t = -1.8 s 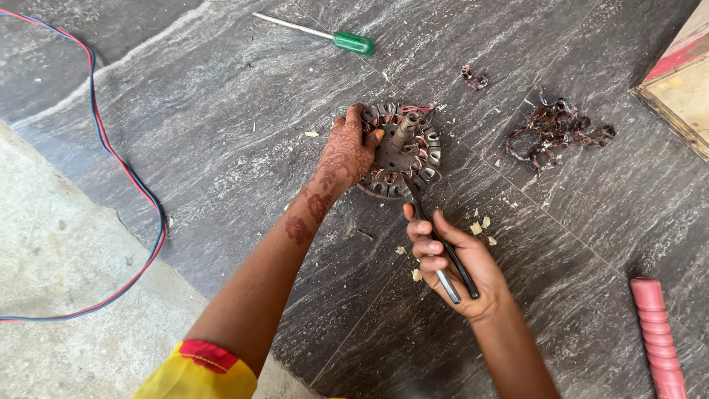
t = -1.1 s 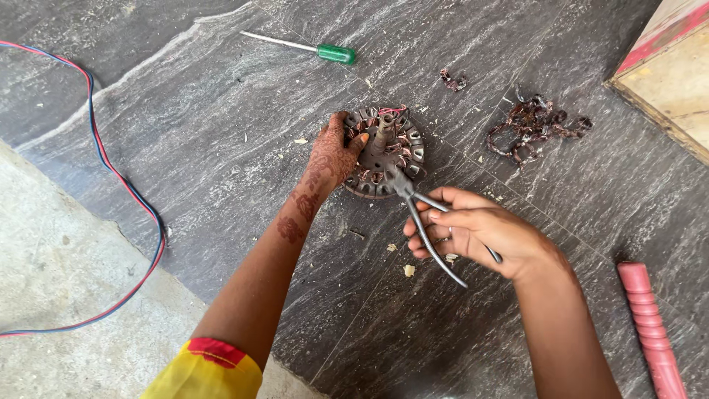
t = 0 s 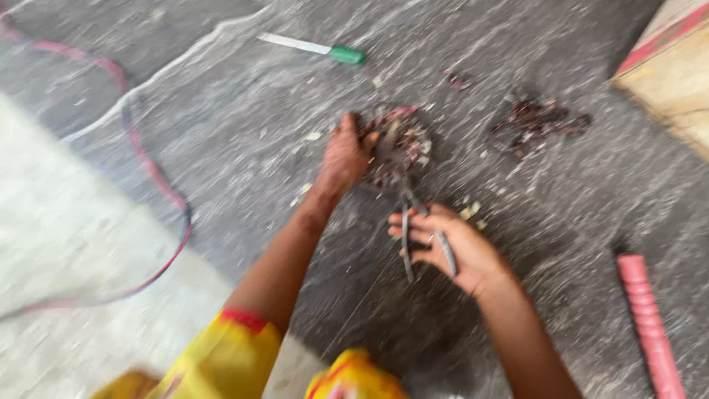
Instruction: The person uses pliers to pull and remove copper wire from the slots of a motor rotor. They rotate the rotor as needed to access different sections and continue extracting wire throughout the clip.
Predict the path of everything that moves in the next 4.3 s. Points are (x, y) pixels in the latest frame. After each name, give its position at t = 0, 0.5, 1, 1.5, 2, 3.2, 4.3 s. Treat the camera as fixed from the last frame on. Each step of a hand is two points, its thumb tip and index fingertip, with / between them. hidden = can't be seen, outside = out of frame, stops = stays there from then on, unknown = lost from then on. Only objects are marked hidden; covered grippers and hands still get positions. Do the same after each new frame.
round motor rotor with copper windings: (390, 149) (401, 146) (403, 146) (398, 143) (390, 124) (374, 111) (376, 115)
metal pliers: (418, 218) (423, 217) (414, 226) (430, 207) (458, 69) (428, 146) (423, 177)
left hand: (375, 136)/(355, 120) (383, 135)/(359, 116) (388, 132)/(366, 112) (384, 130)/(364, 110) (372, 111)/(349, 100) (352, 117)/(340, 103) (344, 121)/(334, 107)
right hand: (421, 220)/(411, 216) (427, 217)/(417, 214) (426, 231)/(408, 219) (428, 218)/(422, 208) (459, 101)/(473, 64) (423, 171)/(424, 156) (428, 177)/(410, 168)

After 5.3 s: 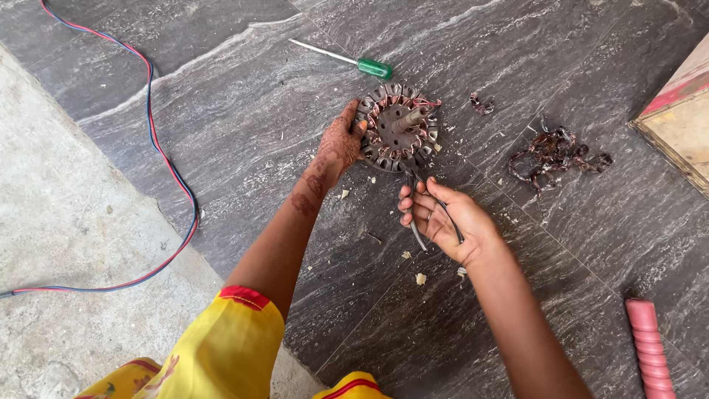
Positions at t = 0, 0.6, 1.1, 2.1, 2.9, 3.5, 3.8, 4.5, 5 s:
round motor rotor with copper windings: (397, 127) (401, 136) (400, 134) (401, 134) (401, 133) (400, 134) (400, 135) (405, 136) (405, 139)
metal pliers: (424, 203) (411, 212) (409, 215) (401, 210) (410, 205) (404, 208) (399, 204) (409, 212) (407, 214)
left hand: (366, 123)/(359, 99) (366, 132)/(362, 114) (366, 129)/(361, 110) (367, 130)/(361, 111) (364, 135)/(359, 116) (369, 130)/(361, 114) (370, 129)/(361, 113) (372, 131)/(365, 111) (372, 135)/(366, 119)
right hand: (433, 178)/(421, 189) (414, 205)/(409, 201) (419, 210)/(397, 193) (429, 209)/(395, 181) (417, 181)/(407, 193) (404, 199)/(397, 198) (411, 200)/(394, 186) (416, 183)/(407, 200) (416, 194)/(405, 195)

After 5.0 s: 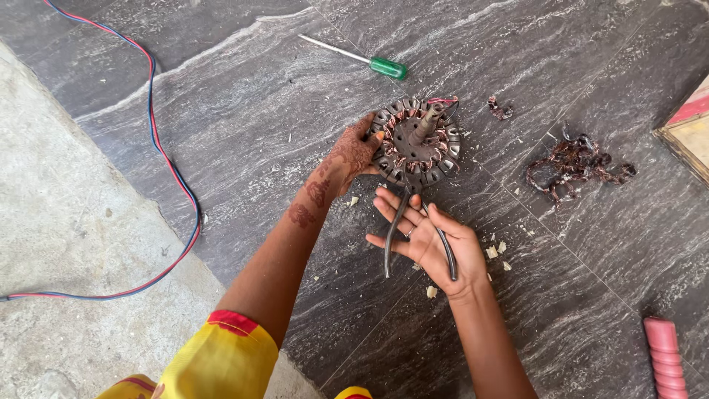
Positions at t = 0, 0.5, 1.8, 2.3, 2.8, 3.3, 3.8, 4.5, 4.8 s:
round motor rotor with copper windings: (415, 141) (419, 144) (421, 153) (423, 151) (426, 143) (427, 160) stops
metal pliers: (418, 222) (413, 225) (415, 233) (414, 228) (422, 216) (409, 237) (412, 237) (424, 239) (425, 239)
left hand: (382, 136)/(375, 118) (385, 136)/(378, 116) (388, 143)/(382, 123) (390, 145)/(383, 125) (394, 139)/(385, 119) (390, 152)/(386, 131) (425, 180)/(381, 138) (433, 175)/(388, 134) (430, 170)/(385, 137)
right hand: (427, 200)/(416, 202) (417, 229)/(412, 207) (437, 238)/(416, 209) (431, 241)/(418, 207) (434, 232)/(428, 206) (413, 250)/(415, 225) (415, 240)/(420, 228) (426, 256)/(430, 234) (429, 253)/(435, 230)

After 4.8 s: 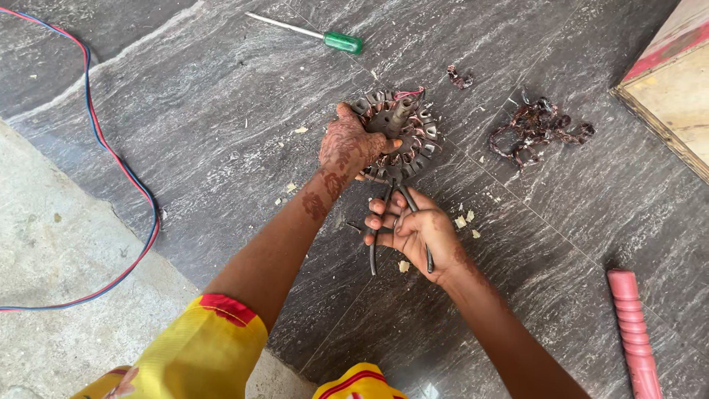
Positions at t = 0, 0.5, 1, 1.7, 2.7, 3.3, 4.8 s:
round motor rotor with copper windings: (393, 135) (391, 118) (365, 90) (366, 110) (362, 142) stops
metal pliers: (397, 215) (399, 193) (398, 149) (469, 81) (415, 150) (412, 167) (402, 143)
left hand: (399, 147)/(352, 117) (394, 130)/(345, 97) (352, 97)/(337, 99) (351, 107)/(331, 100) (334, 130)/(319, 126) (333, 124)/(316, 130) (339, 164)/(305, 133)
right hand: (401, 229)/(405, 206) (394, 201)/(399, 185) (397, 147)/(395, 137) (464, 100)/(467, 98) (416, 175)/(409, 155) (401, 177)/(411, 147) (394, 176)/(400, 143)

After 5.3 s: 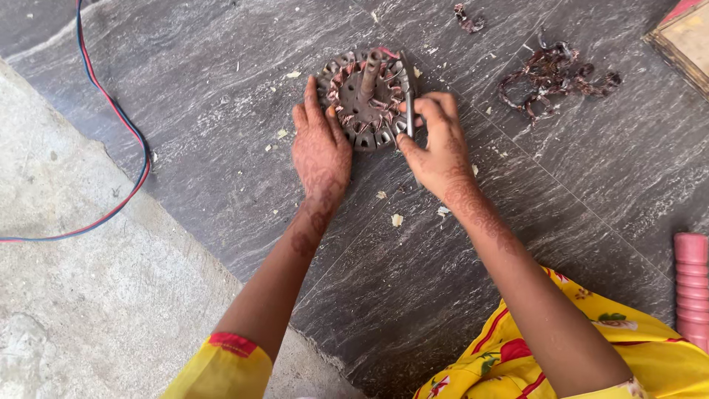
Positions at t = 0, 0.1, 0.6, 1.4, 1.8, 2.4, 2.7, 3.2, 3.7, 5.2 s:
round motor rotor with copper windings: (364, 99) (364, 95) (358, 55) (365, 57) (365, 60) (364, 60) (368, 58) (365, 49) (362, 58) (366, 73)
metal pliers: (409, 100) (410, 92) (409, 78) (434, 128) (414, 139) (406, 131) (423, 121) (413, 125) (384, 147) (380, 158)
left hand: (331, 107)/(304, 75) (331, 105)/(305, 77) (325, 63)/(296, 32) (333, 68)/(303, 38) (331, 67)/(290, 34) (340, 71)/(301, 42) (341, 73)/(307, 35) (340, 75)/(307, 35) (326, 73)/(303, 30) (325, 75)/(312, 45)
right hand: (402, 138)/(403, 106) (400, 127)/(405, 98) (395, 92)/(398, 68) (439, 151)/(414, 120) (419, 143)/(397, 131) (425, 131)/(385, 113) (421, 96)/(398, 111) (411, 93)/(405, 112) (388, 128)/(379, 138) (387, 154)/(366, 139)

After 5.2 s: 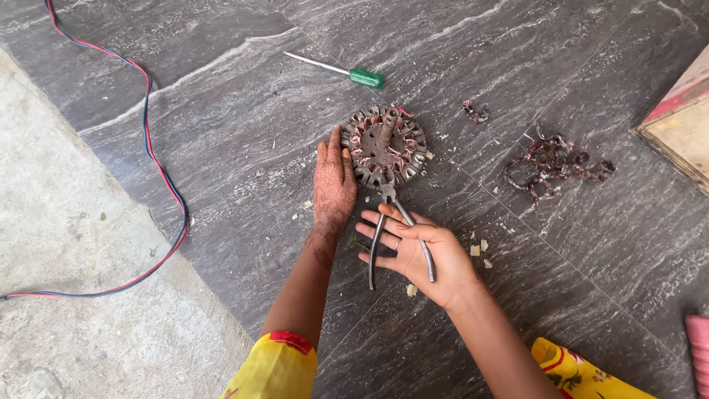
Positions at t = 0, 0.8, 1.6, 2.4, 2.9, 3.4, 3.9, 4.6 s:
round motor rotor with copper windings: (382, 147) (389, 147) (392, 148) (396, 159) (402, 164) (403, 165) (401, 163) (397, 144)
metal pliers: (394, 227) (408, 227) (401, 233) (412, 237) (419, 243) (413, 251) (423, 250) (420, 216)
left hand: (346, 149)/(336, 123) (358, 156)/(342, 121) (354, 162)/(349, 122) (350, 152)/(344, 145) (361, 153)/(336, 126) (356, 151)/(350, 149) (365, 151)/(358, 139) (367, 143)/(350, 129)
right hand: (402, 223)/(382, 208) (416, 203)/(397, 215) (411, 210)/(388, 226) (409, 211)/(400, 222) (420, 251)/(410, 231) (427, 253)/(397, 227) (438, 244)/(404, 223) (433, 203)/(409, 199)

